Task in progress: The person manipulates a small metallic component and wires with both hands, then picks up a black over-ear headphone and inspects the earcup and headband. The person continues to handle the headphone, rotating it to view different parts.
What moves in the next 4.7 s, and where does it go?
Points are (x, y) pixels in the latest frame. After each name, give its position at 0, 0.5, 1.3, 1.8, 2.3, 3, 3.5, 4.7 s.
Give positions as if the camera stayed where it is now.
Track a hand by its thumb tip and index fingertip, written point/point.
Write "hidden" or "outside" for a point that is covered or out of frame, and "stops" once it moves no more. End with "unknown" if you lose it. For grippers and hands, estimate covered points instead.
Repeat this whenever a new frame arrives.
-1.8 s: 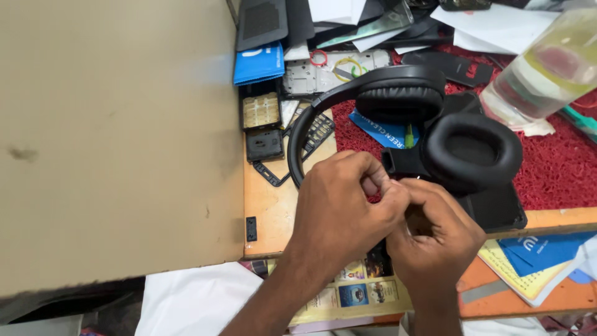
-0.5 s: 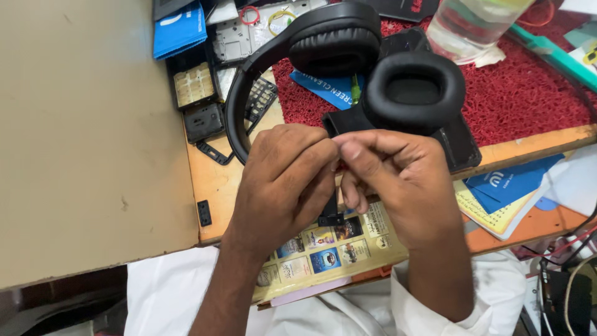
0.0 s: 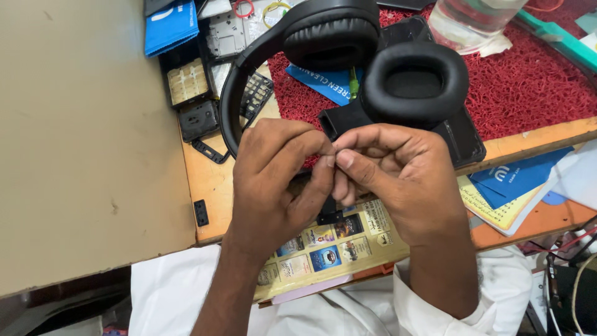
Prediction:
left hand: (329, 160)/(324, 147) (332, 152)/(334, 165) (318, 170)/(322, 148) (326, 160)/(323, 144) (328, 137)/(319, 148) (331, 156)/(324, 139) (333, 152)/(329, 172) (330, 150)/(320, 149)

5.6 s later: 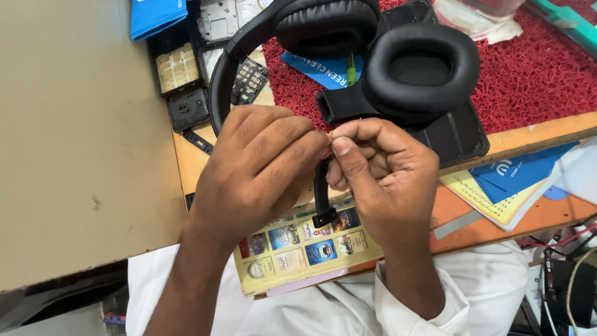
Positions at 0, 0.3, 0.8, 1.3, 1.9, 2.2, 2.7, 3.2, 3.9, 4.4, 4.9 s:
left hand: (321, 158)/(324, 137) (321, 154)/(314, 137) (311, 146)/(304, 134) (323, 149)/(315, 133) (316, 140)/(307, 148) (313, 164)/(316, 139) (329, 147)/(319, 127) (318, 125)/(314, 146) (319, 151)/(314, 132) (317, 139)/(308, 146) (315, 123)/(303, 148)
right hand: (338, 141)/(334, 135) (337, 142)/(333, 137) (338, 140)/(334, 137) (338, 142)/(334, 134) (337, 140)/(333, 134) (337, 140)/(330, 136) (335, 145)/(328, 132) (334, 141)/(332, 129) (334, 141)/(332, 133) (330, 148)/(328, 139) (328, 148)/(326, 135)

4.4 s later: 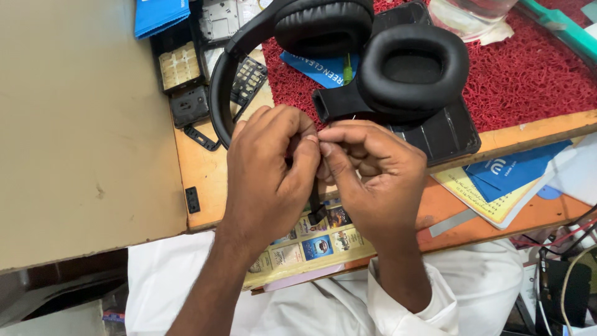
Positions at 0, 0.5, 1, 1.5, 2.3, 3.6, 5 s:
left hand: (313, 135)/(305, 142) (312, 119)/(300, 144) (317, 149)/(307, 133) (313, 142)/(308, 138) (285, 138)/(282, 141) (277, 177)/(273, 152) (268, 78)/(229, 21)
right hand: (327, 145)/(325, 135) (325, 145)/(323, 131) (327, 146)/(325, 132) (326, 146)/(324, 131) (327, 146)/(332, 122) (399, 133)/(431, 85) (397, 128)/(430, 89)

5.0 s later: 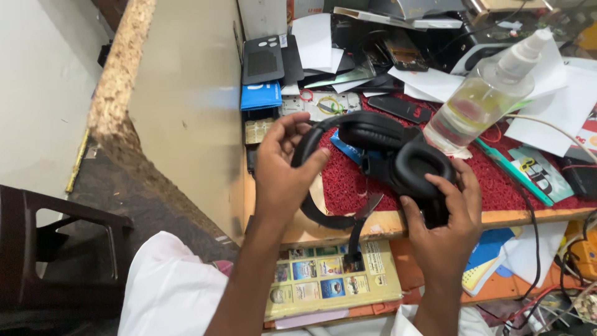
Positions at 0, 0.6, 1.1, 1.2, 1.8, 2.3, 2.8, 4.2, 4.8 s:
black over-ear headphones: (373, 159) (383, 161) (375, 165) (371, 167) (366, 165) (378, 156) (391, 186) (359, 167) (351, 168)
left hand: (329, 151)/(310, 115) (346, 196)/(324, 139) (298, 188)/(295, 152) (291, 183)/(291, 150) (277, 179)/(270, 146) (275, 170)/(267, 138) (270, 171)/(259, 140) (277, 171)/(262, 138) (277, 168)/(277, 143)
right hand: (402, 200)/(427, 178) (411, 202)/(435, 178) (413, 215)/(440, 188) (410, 215)/(437, 189) (406, 212)/(434, 184) (414, 218)/(452, 201) (439, 247)/(469, 234) (396, 221)/(417, 194) (371, 165)/(384, 110)

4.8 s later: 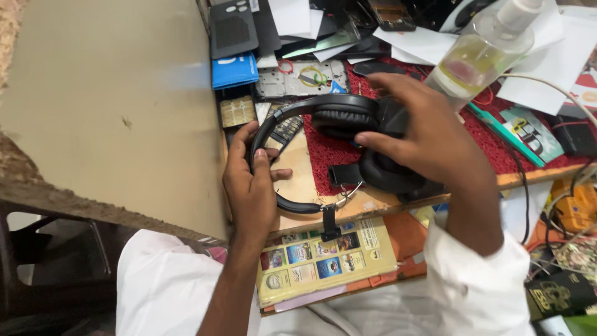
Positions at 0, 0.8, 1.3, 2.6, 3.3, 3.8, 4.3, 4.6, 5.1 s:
black over-ear headphones: (340, 145) (339, 145) (343, 143) (372, 162) (389, 121) (393, 127) (399, 122) (401, 119) (354, 274)
left hand: (261, 151)/(259, 124) (265, 149)/(263, 122) (267, 147)/(259, 124) (329, 187)/(327, 139) (357, 123)/(355, 90) (390, 219)/(357, 160) (388, 183)/(377, 147) (400, 196)/(380, 150) outside/(318, 316)
right hand: (361, 140)/(373, 79) (356, 128)/(353, 95) (357, 139)/(361, 77) (345, 217)/(386, 186) (434, 139)/(450, 100) (442, 156)/(461, 119) (449, 151)/(471, 104) (516, 127)/(499, 91) (484, 274)/(440, 243)

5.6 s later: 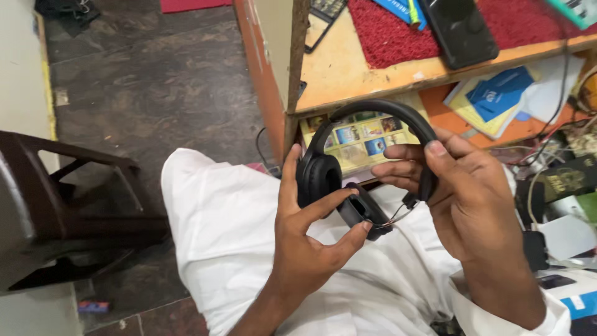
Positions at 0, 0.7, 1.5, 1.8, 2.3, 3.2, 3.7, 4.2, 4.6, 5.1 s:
black over-ear headphones: (359, 170) (354, 147) (364, 87) (380, 56) (399, 25) outside outside outside outside (373, 27)
left hand: (364, 229)/(354, 194) (294, 145)/(321, 148) (312, 95)/(337, 88) (323, 61)/(354, 57) (359, 25)/(401, 22) outside outside outside outside (330, 14)/(368, 16)
right hand: (435, 146)/(408, 139) (362, 54)/outside outside outside outside (405, 77)/outside (416, 54)/outside (415, 74)/outside (414, 72)/outside (418, 85)/(432, 17)

